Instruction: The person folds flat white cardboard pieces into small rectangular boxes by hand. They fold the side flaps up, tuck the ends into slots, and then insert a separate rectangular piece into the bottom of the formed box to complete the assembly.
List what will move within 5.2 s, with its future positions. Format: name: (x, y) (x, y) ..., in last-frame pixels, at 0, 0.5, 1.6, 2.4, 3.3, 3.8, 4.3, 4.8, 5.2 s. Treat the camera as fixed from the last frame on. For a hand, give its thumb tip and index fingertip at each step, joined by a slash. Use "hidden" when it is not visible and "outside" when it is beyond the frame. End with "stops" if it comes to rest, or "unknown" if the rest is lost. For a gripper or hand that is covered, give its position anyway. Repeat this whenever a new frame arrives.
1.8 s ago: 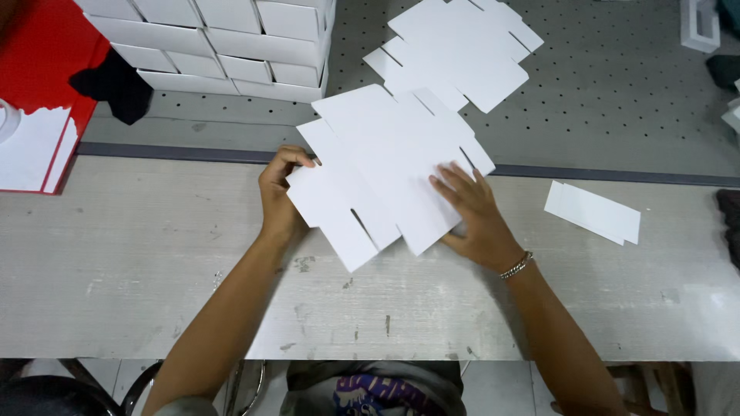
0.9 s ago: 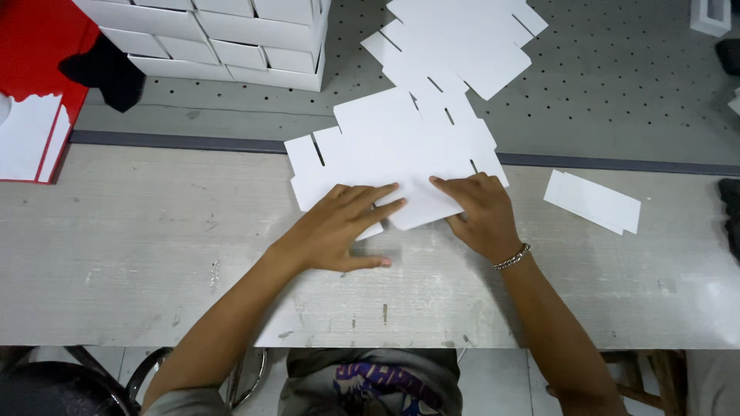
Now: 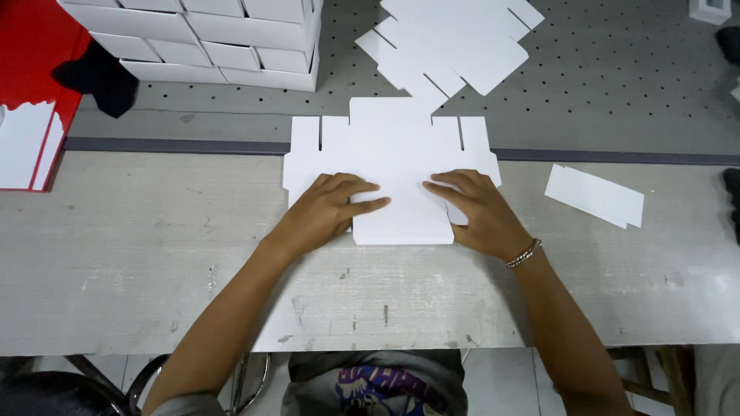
left hand: (355, 215)/(384, 204) (354, 216)/(370, 191) (368, 200)/(363, 161) (362, 190)/(367, 183) (371, 210)/(370, 167) (396, 288)/(393, 202) (392, 295)/(390, 198) (379, 216)/(381, 197) (373, 193)/(371, 187)
right hand: (436, 225)/(426, 188) (435, 219)/(424, 190) (425, 197)/(441, 149) (441, 189)/(437, 183) (418, 214)/(437, 167) (379, 267)/(391, 195) (389, 271)/(399, 190) (414, 217)/(411, 196) (420, 194)/(413, 179)

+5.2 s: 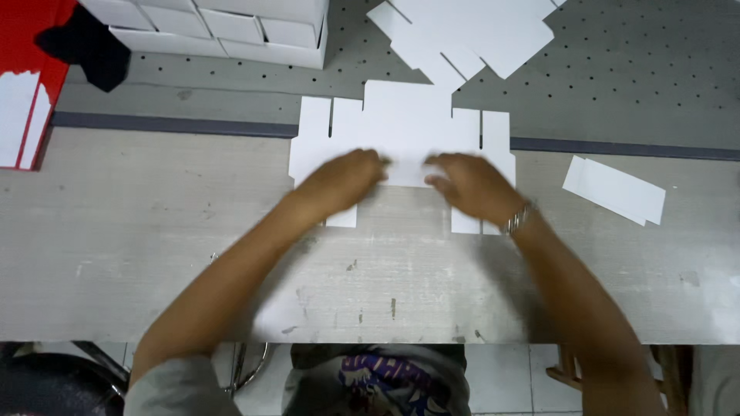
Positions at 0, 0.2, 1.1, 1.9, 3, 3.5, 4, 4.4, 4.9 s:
white die-cut cardboard box blank: (404, 156) (405, 156) (407, 159) (446, 156) (401, 138) (406, 145) (410, 160) (410, 160) (416, 146)
left hand: (383, 180)/(380, 174) (382, 171)/(406, 153) (406, 183)/(415, 145) (390, 175)/(391, 172) (372, 191)/(375, 175) (369, 187)/(374, 171) (374, 179)/(366, 134) (418, 241)/(410, 179) (410, 173)/(376, 118)
right hand: (431, 182)/(424, 166) (426, 177)/(418, 122) (402, 195)/(412, 127) (510, 123)/(505, 112) (468, 203)/(468, 163) (458, 198)/(441, 180) (439, 176)/(472, 133) (438, 175)/(414, 147) (449, 145)/(503, 93)

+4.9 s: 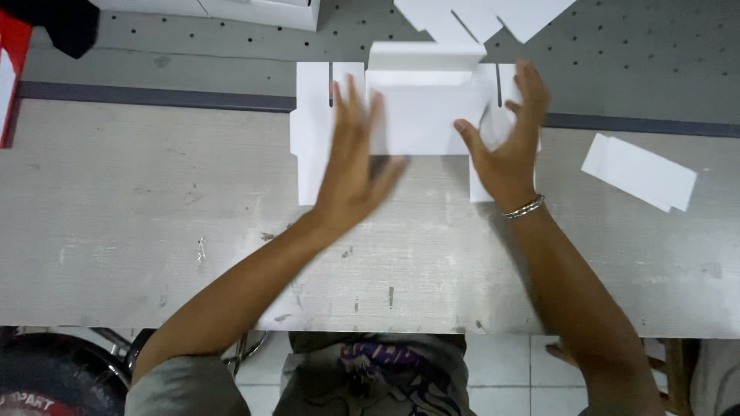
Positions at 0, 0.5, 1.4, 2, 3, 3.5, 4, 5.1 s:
white die-cut cardboard box blank: (419, 125) (413, 115) (411, 105) (414, 106) (417, 130) (417, 131) (419, 135) (440, 134)
left hand: (411, 155)/(373, 93) (381, 187)/(388, 165) (415, 236)/(401, 153) (398, 247)/(409, 159) (392, 167)/(398, 152) (406, 151)/(429, 122) (447, 209)/(433, 112) (452, 218)/(458, 190)
right hand: (456, 123)/(520, 63) (451, 194)/(443, 169) (395, 203)/(400, 151) (395, 234)/(406, 145) (444, 170)/(429, 155) (432, 152)/(423, 97) (404, 179)/(431, 102) (521, 94)/(533, 94)

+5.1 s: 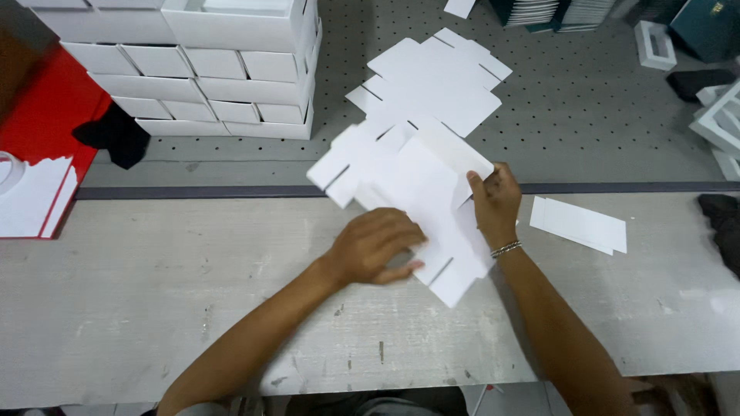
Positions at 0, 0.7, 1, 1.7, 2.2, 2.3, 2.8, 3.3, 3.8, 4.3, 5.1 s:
white die-cut cardboard box blank: (410, 206) (423, 193) (412, 211) (399, 204) (379, 235) (380, 240) (390, 262) (389, 253) (384, 237) (390, 222) (380, 217)
right hand: (471, 174)/(480, 174) (483, 177)/(492, 181) (479, 188)/(491, 193) (461, 189)/(475, 195) (421, 312)/(418, 258) (411, 392)/(395, 297) (439, 365)/(413, 308) (408, 317)/(393, 288) (420, 282)/(427, 239) (426, 325)/(426, 305) (404, 299)/(400, 279)

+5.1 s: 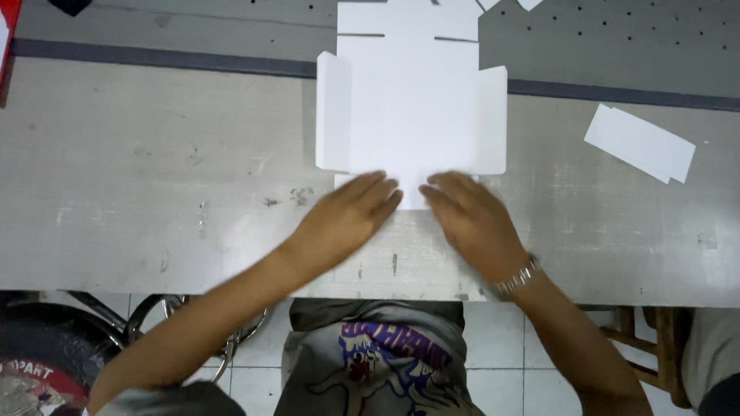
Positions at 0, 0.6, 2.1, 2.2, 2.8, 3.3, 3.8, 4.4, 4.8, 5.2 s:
white die-cut cardboard box blank: (408, 113) (419, 128) (419, 224) (422, 220) (462, 107) (425, 135) (423, 109) (418, 106) (426, 83) (419, 106)
left hand: (384, 230)/(399, 195) (395, 217)/(402, 194) (360, 242)/(370, 243) (358, 236)/(362, 238) (404, 240)/(438, 162) (391, 237)/(404, 203) (388, 143)/(414, 107) (413, 235)/(421, 151) (380, 185)/(392, 185) (389, 208)/(395, 196)
right hand: (424, 214)/(423, 191) (421, 223)/(419, 195) (525, 155)/(522, 104) (519, 162)/(525, 100) (457, 221)/(443, 228) (468, 249)/(447, 203) (461, 151)/(480, 106) (423, 219)/(424, 146) (468, 204)/(454, 191) (446, 217)/(440, 204)

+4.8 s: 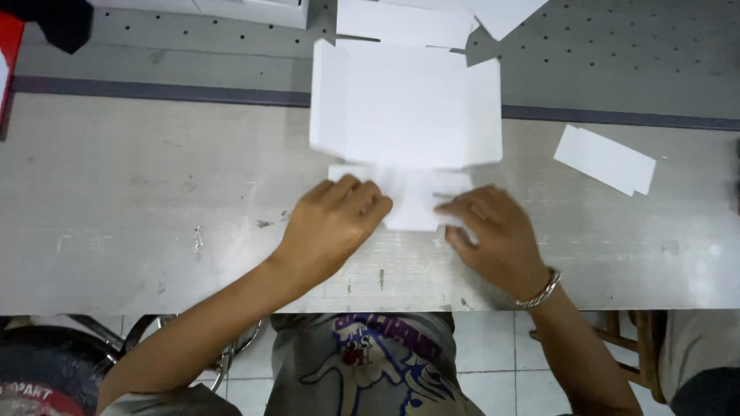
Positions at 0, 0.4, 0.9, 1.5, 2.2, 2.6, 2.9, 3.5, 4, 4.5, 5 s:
white die-cut cardboard box blank: (405, 111) (399, 131) (402, 117) (394, 141) (399, 151) (407, 164) (388, 183) (372, 185) (370, 190) (371, 210) (377, 209)
left hand: (365, 206)/(376, 206) (374, 227)/(379, 214) (381, 226)/(391, 200) (381, 221)/(386, 202) (406, 255)/(409, 178) (376, 235)/(391, 228) (326, 253)/(337, 219) (318, 249)/(329, 221) (308, 244)/(312, 225) (309, 225)/(299, 188) (329, 262)/(317, 206)
right hand: (448, 220)/(434, 209) (428, 232)/(422, 220) (408, 211)/(405, 189) (407, 224)/(405, 202) (391, 215)/(401, 155) (464, 159)/(510, 92) (489, 192)/(503, 157) (445, 241)/(428, 205) (442, 256)/(423, 216) (425, 322)/(423, 247) (418, 330)/(428, 252)

